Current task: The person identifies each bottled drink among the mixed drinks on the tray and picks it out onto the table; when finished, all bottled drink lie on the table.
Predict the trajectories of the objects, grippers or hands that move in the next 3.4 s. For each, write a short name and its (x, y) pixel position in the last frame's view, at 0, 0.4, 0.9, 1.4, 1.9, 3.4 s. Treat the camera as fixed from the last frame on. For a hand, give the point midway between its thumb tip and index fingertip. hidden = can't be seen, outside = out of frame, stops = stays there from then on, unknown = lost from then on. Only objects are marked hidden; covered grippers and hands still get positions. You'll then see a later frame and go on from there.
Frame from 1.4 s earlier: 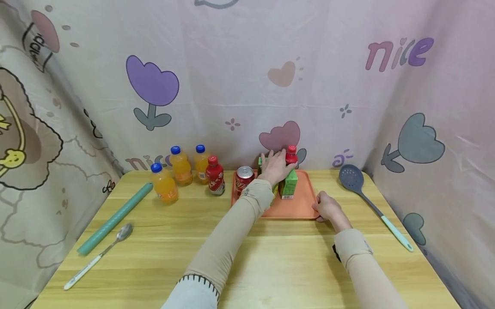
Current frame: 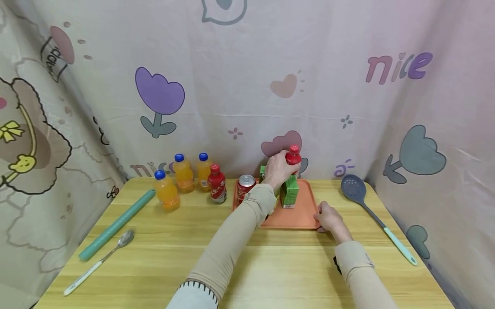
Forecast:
red drink bottle: (292, 167) (288, 155) (286, 154) (279, 160) (258, 174) (187, 194)
left hand: (290, 160) (288, 148) (285, 144) (276, 147) (250, 157) (182, 185)

